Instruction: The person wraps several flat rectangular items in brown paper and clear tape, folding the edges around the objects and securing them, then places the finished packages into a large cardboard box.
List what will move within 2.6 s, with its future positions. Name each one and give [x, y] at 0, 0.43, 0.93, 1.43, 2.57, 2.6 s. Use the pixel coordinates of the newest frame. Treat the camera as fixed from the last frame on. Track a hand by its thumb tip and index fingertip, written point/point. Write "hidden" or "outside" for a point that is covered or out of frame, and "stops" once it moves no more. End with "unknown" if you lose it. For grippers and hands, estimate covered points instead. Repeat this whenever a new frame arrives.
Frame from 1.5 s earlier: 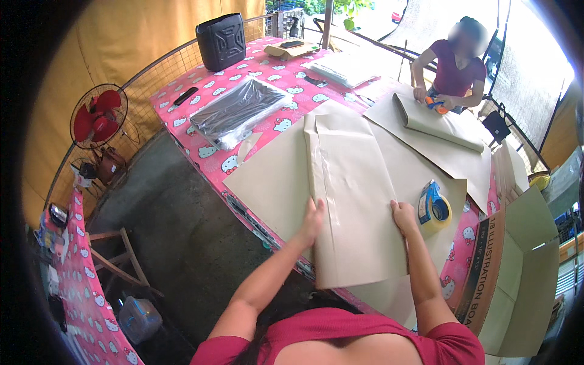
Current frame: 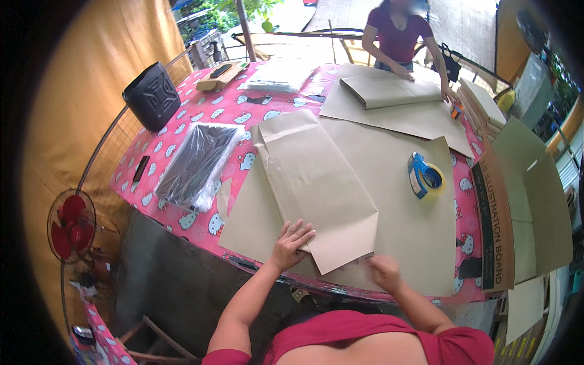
left hand: [310, 250]/[313, 230] [302, 255]/[282, 239] [290, 233]/[302, 244] [299, 243]/[305, 246] [324, 243]/[319, 215] [324, 243]/[320, 214]
right hand: [370, 260]/[367, 255] [368, 239]/[372, 218] [375, 209]/[373, 221] [356, 280]/[357, 280] [357, 229]/[351, 198] [360, 228]/[355, 198]

